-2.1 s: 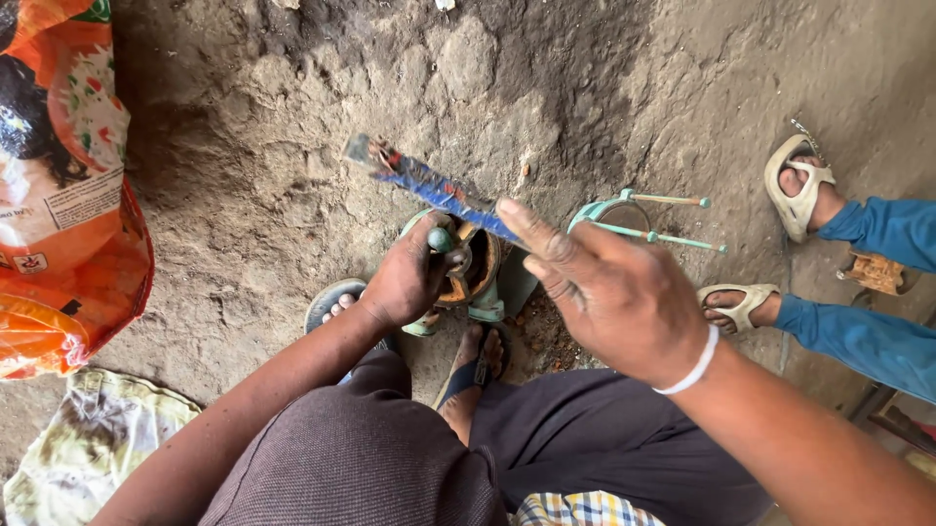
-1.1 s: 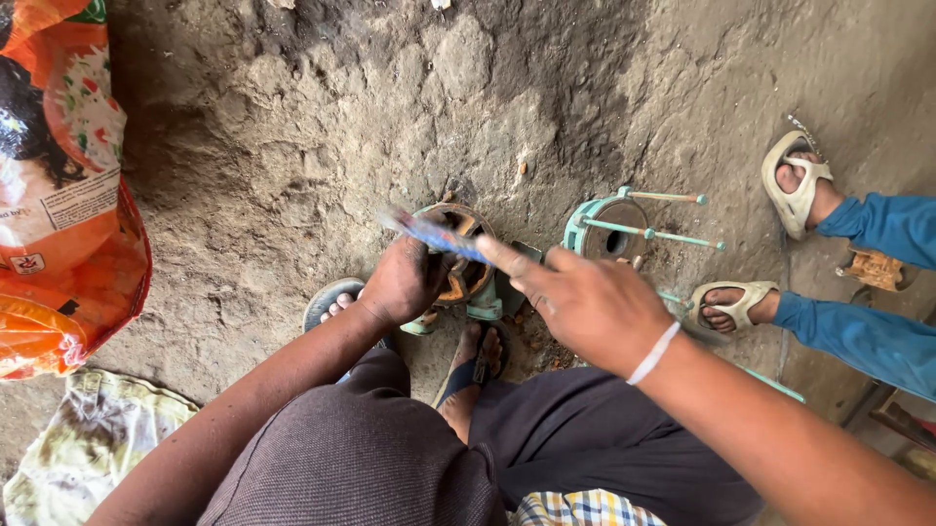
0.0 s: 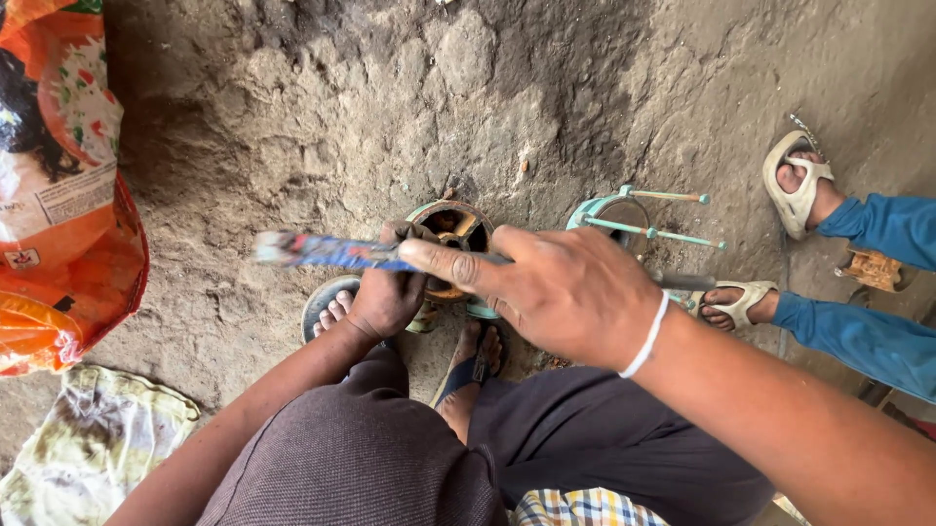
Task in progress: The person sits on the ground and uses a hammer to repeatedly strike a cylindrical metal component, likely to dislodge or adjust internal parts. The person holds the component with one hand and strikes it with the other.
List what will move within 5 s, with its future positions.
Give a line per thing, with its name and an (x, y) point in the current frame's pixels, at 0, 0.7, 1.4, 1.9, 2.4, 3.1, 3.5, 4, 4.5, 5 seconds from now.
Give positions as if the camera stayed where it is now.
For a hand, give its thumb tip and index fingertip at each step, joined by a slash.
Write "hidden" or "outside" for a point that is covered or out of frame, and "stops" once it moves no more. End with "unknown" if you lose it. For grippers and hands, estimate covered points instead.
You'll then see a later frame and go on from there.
metal bar wrapped in blue tape: (431, 259) (503, 226) (532, 190) (557, 188) (548, 198) (569, 171) (543, 210) (535, 224) (580, 205) (566, 253)
green-handled screwdriver: (421, 244) (437, 233) (473, 198) (479, 190) (478, 199) (467, 188) (470, 203) (469, 178) (481, 222) (498, 228)
left hand: (430, 266)/(428, 243) (448, 242)/(439, 221) (489, 214)/(466, 169) (493, 211)/(474, 187) (501, 217)/(481, 168) (488, 203)/(464, 181) (490, 222)/(470, 182) (478, 212)/(459, 203) (487, 238)/(485, 213) (491, 242)/(494, 220)
right hand: (487, 276)/(419, 247) (514, 252)/(479, 212) (546, 223)/(525, 165) (560, 212)/(550, 160) (554, 219)/(548, 159) (563, 201)/(559, 140) (548, 225)/(536, 158) (534, 231)/(520, 180) (575, 229)/(578, 166) (574, 267)/(578, 210)

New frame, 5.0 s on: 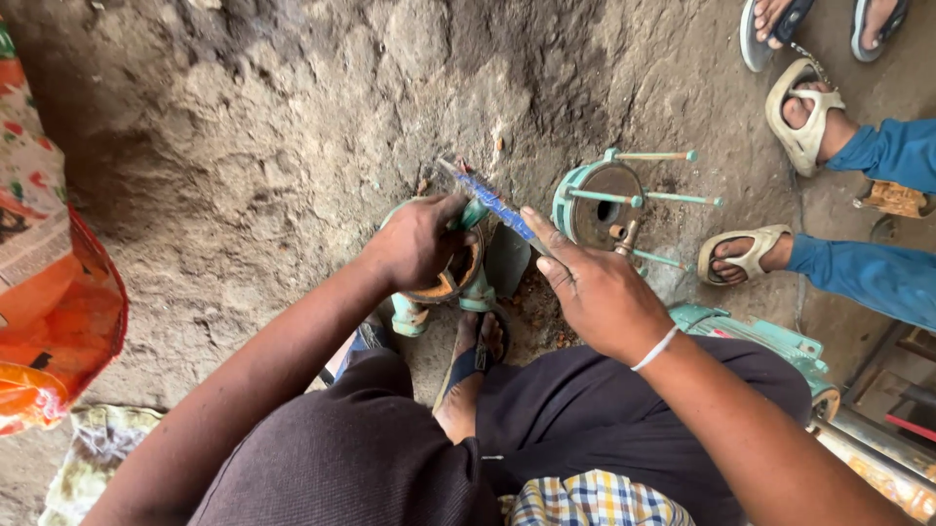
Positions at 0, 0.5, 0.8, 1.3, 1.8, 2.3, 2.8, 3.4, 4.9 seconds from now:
metal bar wrapped in blue tape: (537, 241) (477, 232) (489, 238) (421, 247) (474, 221) (570, 264) (533, 246) (535, 205) (555, 273)
green-handled screwdriver: (471, 218) (404, 239) (397, 233) (369, 255) (386, 236) (458, 224) (442, 201) (434, 201) (461, 214)
left hand: (465, 234)/(466, 210) (420, 245)/(415, 238) (412, 245)/(410, 233) (399, 263)/(400, 261) (413, 247)/(400, 222) (444, 250)/(452, 200) (441, 223)/(437, 190) (436, 213)/(438, 202) (464, 230)/(460, 214)
right hand: (546, 256)/(545, 193) (505, 274)/(483, 216) (501, 280)/(476, 218) (461, 272)/(393, 242) (494, 257)/(468, 190) (559, 287)/(569, 232) (534, 261)/(529, 204) (526, 231)/(511, 171) (554, 273)/(565, 222)

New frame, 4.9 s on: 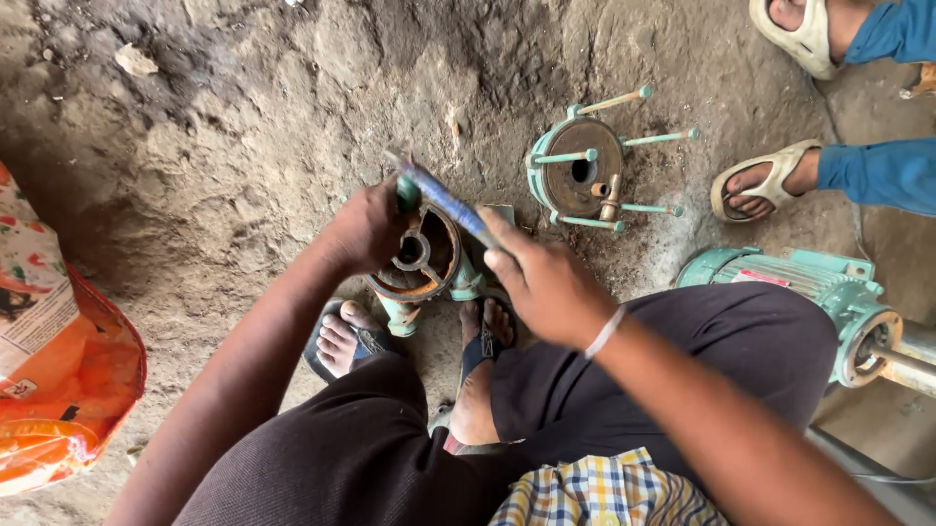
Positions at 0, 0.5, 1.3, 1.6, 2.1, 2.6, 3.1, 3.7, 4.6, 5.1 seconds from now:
metal bar wrapped in blue tape: (490, 238) (491, 199) (675, 317) (688, 326) (572, 294) (555, 314) (567, 290) (545, 296) (540, 275) (587, 257)
green-handled screwdriver: (408, 199) (414, 192) (560, 384) (545, 294) (494, 261) (494, 256) (491, 242) (468, 240) (471, 236) (466, 223)
left hand: (412, 215)/(410, 199) (417, 206)/(419, 197) (561, 422)/(549, 352) (542, 314)/(546, 275) (494, 273)/(500, 241) (488, 269)/(497, 240) (488, 251)/(489, 235) (485, 244)/(474, 237) (480, 239)/(467, 219) (470, 239)/(459, 220)
right hand: (486, 239)/(490, 178) (481, 220)/(477, 171) (674, 335)/(653, 310) (678, 348)/(659, 329) (569, 303)/(562, 307) (559, 313)/(556, 312) (558, 295)/(556, 295) (540, 298)/(547, 295) (536, 274)/(543, 280) (573, 268)/(578, 257)

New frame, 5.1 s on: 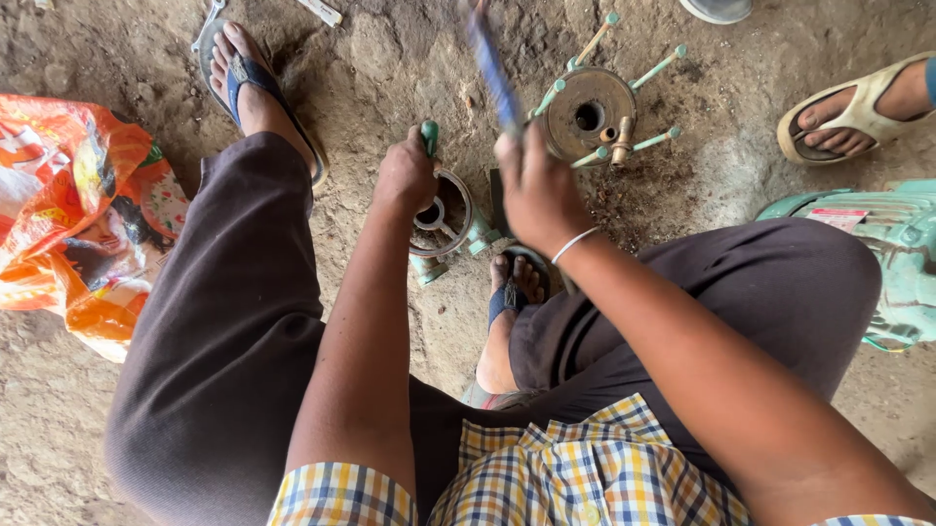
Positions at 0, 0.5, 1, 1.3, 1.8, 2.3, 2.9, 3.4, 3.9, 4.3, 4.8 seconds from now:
metal bar wrapped in blue tape: (515, 134) (476, 155) (511, 114) (484, 160) (466, 121) (446, 120) (493, 118) (446, 132) (453, 85) (470, 96) (445, 99)
green-handled screwdriver: (429, 143) (426, 143) (417, 141) (421, 145) (409, 138) (398, 145) (407, 150) (395, 150) (405, 140) stops
left hand: (432, 158)/(423, 143) (424, 160)/(418, 138) (421, 163)/(402, 123) (421, 162)/(405, 117) (413, 159)/(400, 133) (408, 152)/(396, 131) (416, 155)/(391, 122) (414, 157)/(390, 129) (416, 147)/(396, 123) (414, 158)/(392, 130) (415, 155)/(380, 115)
right hand: (495, 143)/(511, 140) (470, 150)/(487, 165) (494, 119)/(510, 130) (464, 155)/(488, 143) (456, 136)/(476, 149) (438, 136)/(459, 144) (476, 123)/(497, 130) (437, 141)/(459, 135) (433, 90)/(456, 91) (455, 110)/(472, 114) (430, 112)/(451, 114)

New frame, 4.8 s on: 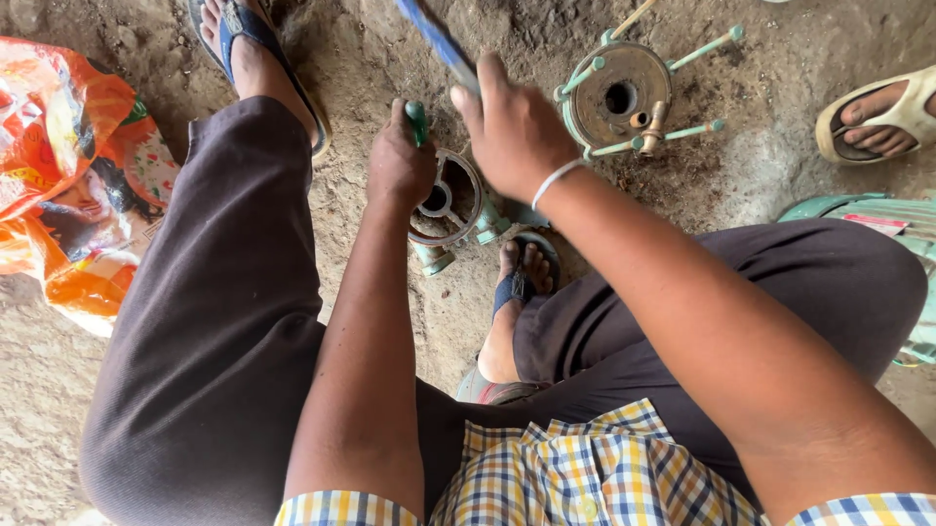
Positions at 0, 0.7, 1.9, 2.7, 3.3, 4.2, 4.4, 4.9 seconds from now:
metal bar wrapped in blue tape: (472, 85) (487, 124) (498, 137) (453, 125) (600, 151) (569, 111) (586, 114) (576, 187)
green-handled screwdriver: (418, 127) (427, 129) (440, 138) (387, 138) (395, 177) (436, 74) (462, 102) (493, 171)
cylindrical pump housing with spoked opening: (442, 202) (442, 202) (442, 202) (442, 202) (447, 195) (452, 219) stops
left hand: (431, 138)/(396, 91) (437, 136)/(409, 96) (446, 146)/(425, 101) (402, 141)/(383, 123) (421, 179)/(379, 188) (435, 95)/(435, 71) (470, 125)/(462, 87) (508, 188)/(501, 148)
right hand: (456, 98)/(478, 101) (476, 137)/(496, 141) (480, 151)/(504, 136) (445, 136)/(462, 118) (576, 160)/(581, 167) (549, 112)/(559, 132) (568, 118)/(574, 132) (564, 194)/(576, 195)

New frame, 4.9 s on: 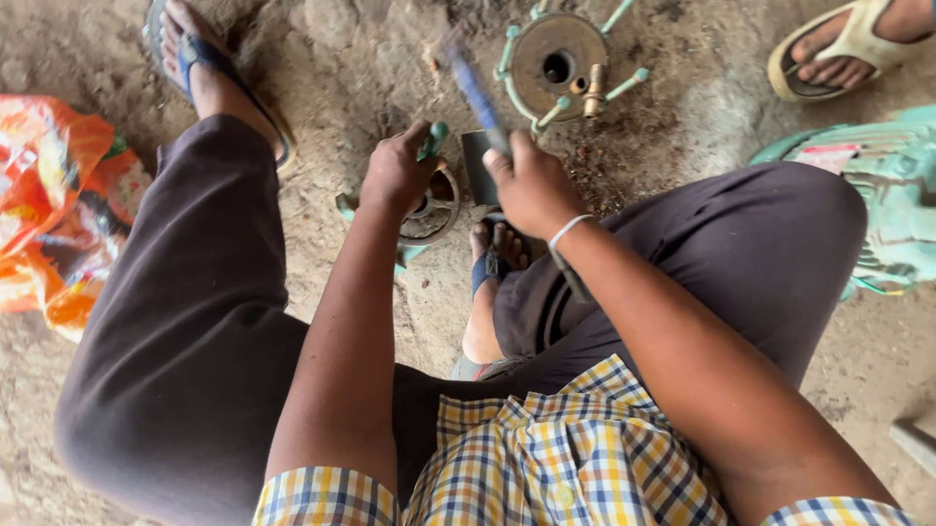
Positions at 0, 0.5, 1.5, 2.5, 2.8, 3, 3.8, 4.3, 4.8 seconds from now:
metal bar wrapped in blue tape: (500, 143) (488, 147) (528, 186) (514, 198) (514, 192) (509, 160) (412, 138) (477, 115) (471, 90)
green-handled screwdriver: (430, 145) (419, 132) (458, 160) (461, 162) (450, 150) (428, 149) (378, 153) (361, 183) (396, 232)
left hand: (446, 159)/(435, 122) (439, 142)/(427, 117) (459, 190)/(457, 141) (456, 192)/(461, 138) (457, 164)/(449, 128) (445, 157)/(425, 118) (395, 147)/(380, 141) (386, 184)/(364, 197) (429, 243)/(392, 250)
right hand: (488, 151)/(505, 152) (471, 152)/(487, 148) (513, 196)/(521, 200) (500, 200)/(512, 209) (499, 195)/(504, 202) (496, 166)/(505, 169) (406, 150)/(425, 132) (461, 127)/(479, 137) (452, 88)/(464, 111)

